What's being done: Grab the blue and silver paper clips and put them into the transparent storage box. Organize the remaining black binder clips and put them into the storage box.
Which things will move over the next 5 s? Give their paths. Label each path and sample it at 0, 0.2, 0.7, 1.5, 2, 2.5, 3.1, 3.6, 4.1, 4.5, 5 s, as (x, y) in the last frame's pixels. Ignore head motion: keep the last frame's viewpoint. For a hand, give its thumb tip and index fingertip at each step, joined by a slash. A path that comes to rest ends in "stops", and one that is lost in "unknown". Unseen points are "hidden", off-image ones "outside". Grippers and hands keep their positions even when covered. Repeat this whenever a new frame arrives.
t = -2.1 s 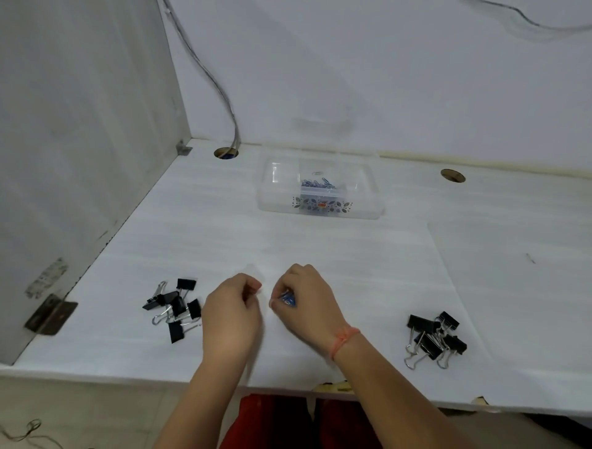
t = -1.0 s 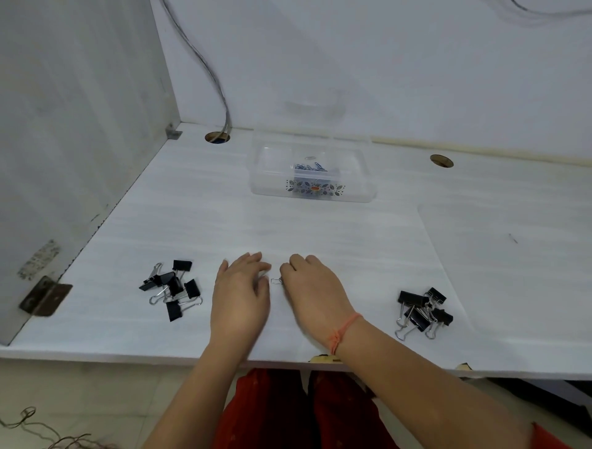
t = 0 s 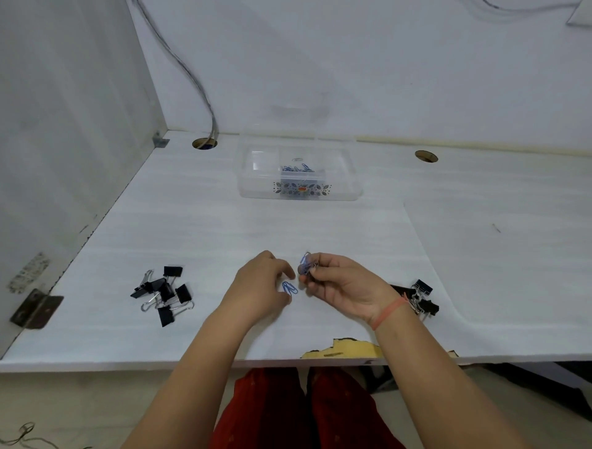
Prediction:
bunch of blue and silver paper clips: (306, 264) (317, 271) (305, 264) hidden hidden (289, 267) (314, 251) (327, 223) (301, 160) hidden hidden
few blue paper clips: (290, 288) (288, 289) (287, 293) (286, 288) (278, 276) (279, 259) hidden hidden hidden hidden hidden
left hand: (291, 293)/(296, 273) (291, 296)/(295, 286) (286, 293)/(284, 291) (270, 289)/(277, 285) (272, 292)/(270, 280) (277, 272)/(271, 262) (268, 247)/(272, 249) (271, 230)/(271, 228) (271, 208)/(266, 205) (265, 202)/(258, 198) (272, 205)/(273, 199)
right hand: (308, 272)/(303, 263) (312, 252)/(315, 260) (301, 269)/(305, 266) (297, 256)/(304, 263) (295, 258)/(297, 259) (280, 247)/(281, 263) (307, 243)/(310, 246) (317, 213)/(319, 213) (297, 148)/(295, 151) (300, 160)/(298, 164) (323, 182)/(312, 177)

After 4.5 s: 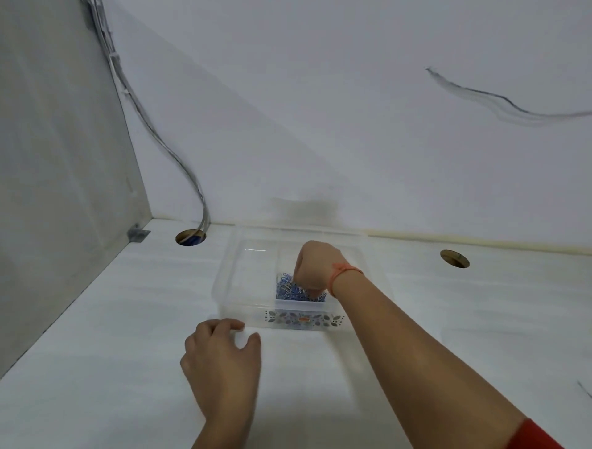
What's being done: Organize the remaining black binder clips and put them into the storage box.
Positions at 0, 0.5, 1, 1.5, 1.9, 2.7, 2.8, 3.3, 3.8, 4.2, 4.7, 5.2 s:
bunch of black binder clips: outside outside outside outside outside outside outside outside outside outside (364, 362) (350, 277)
bunch of black binder clips: hidden hidden outside outside (472, 448) outside outside outside outside outside (431, 338) (362, 277)
left hand: (251, 337)/(243, 330) (258, 356)/(260, 348) outside outside outside outside outside outside (353, 418)/outside (384, 439)/(363, 426) (361, 331)/(385, 337) (331, 233)/(355, 241)
right hand: (302, 277)/(299, 278) (334, 333)/(319, 321) outside outside outside outside outside (508, 438)/outside (424, 443)/(436, 437) (473, 441)/outside (461, 305)/(442, 327) (383, 238)/(360, 241)

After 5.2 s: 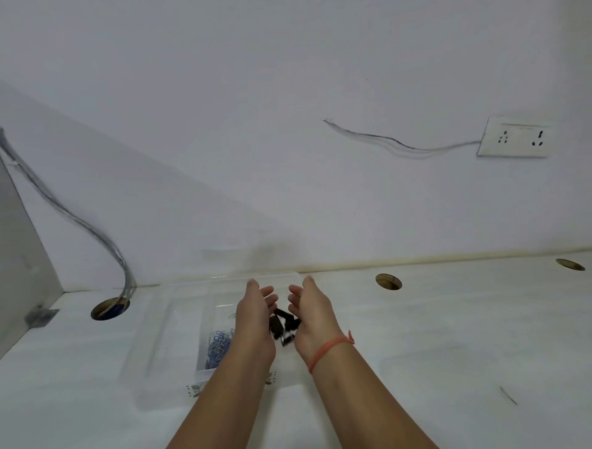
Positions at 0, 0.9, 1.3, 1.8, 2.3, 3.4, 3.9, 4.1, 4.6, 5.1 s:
left hand: (254, 283)/(279, 287) outside outside outside outside outside outside outside outside outside
right hand: (305, 280)/(284, 287) outside outside outside outside outside outside outside outside (284, 440)/outside

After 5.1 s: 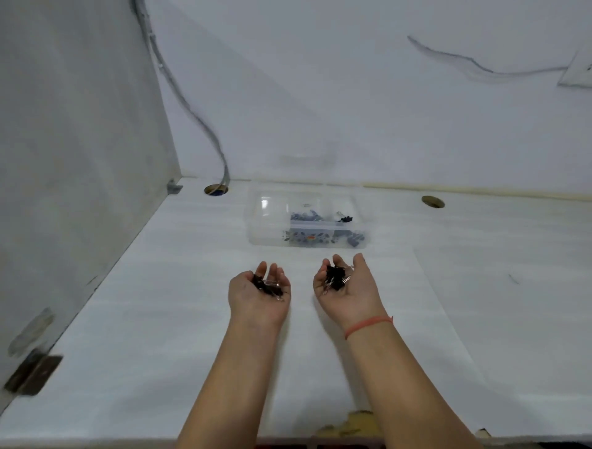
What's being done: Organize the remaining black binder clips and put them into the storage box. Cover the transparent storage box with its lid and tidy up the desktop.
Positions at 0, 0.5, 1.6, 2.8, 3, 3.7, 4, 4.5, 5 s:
bunch of black binder clips: (267, 287) (347, 200) hidden hidden hidden hidden hidden hidden hidden
bunch of black binder clips: (335, 277) (363, 196) hidden hidden hidden hidden hidden hidden hidden
transparent storage box: (306, 218) (306, 218) (306, 218) (306, 218) (306, 218) (306, 218) (306, 218) (319, 253) (328, 282)
transparent box lid: (513, 319) (513, 319) (513, 319) (361, 282) (341, 270) (306, 201) (305, 206) (314, 238) (324, 262)
left hand: (257, 274)/(271, 263) (344, 176)/(357, 172) (437, 312)/(447, 315) (299, 291)/(304, 295) (276, 290)/(274, 279) (244, 198)/(241, 198) (247, 198)/(246, 198) (247, 237)/(246, 233) (249, 262)/(244, 259)
right hand: (355, 251)/(332, 257) (377, 170)/(356, 175) (466, 368)/(477, 339) (517, 278)/(498, 278) (454, 306)/(452, 291) (384, 196)/(382, 215) (378, 200)/(376, 215) (404, 238)/(400, 256) (418, 264)/(418, 283)

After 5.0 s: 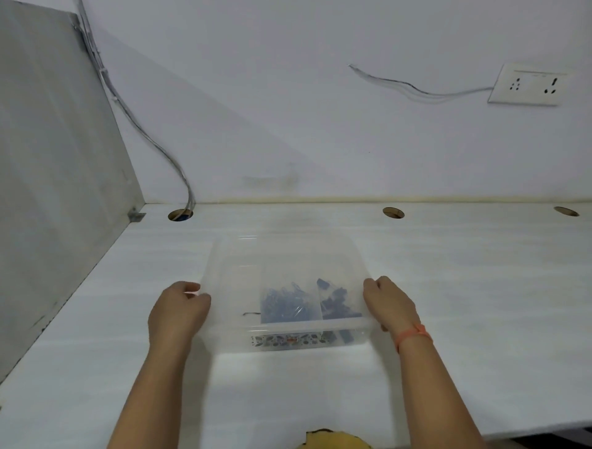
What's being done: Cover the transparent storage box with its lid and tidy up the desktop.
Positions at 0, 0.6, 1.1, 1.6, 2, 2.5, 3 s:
transparent storage box: (287, 304) (289, 307) (288, 311) (289, 313) (289, 304) (286, 289) (278, 240)
transparent box lid: (287, 282) (288, 286) (287, 290) (287, 291) (287, 282) (284, 269) (277, 221)
left hand: (201, 291)/(198, 288) (202, 272)/(204, 296) (212, 243)/(210, 255) (236, 233)/(237, 246) (218, 271)/(227, 279) (239, 327)/(208, 280) (242, 262)/(216, 228)
right hand: (369, 278)/(370, 296) (360, 261)/(361, 287) (355, 248)/(350, 266) (336, 233)/(336, 242) (357, 260)/(358, 264) (328, 322)/(353, 274) (310, 257)/(327, 237)

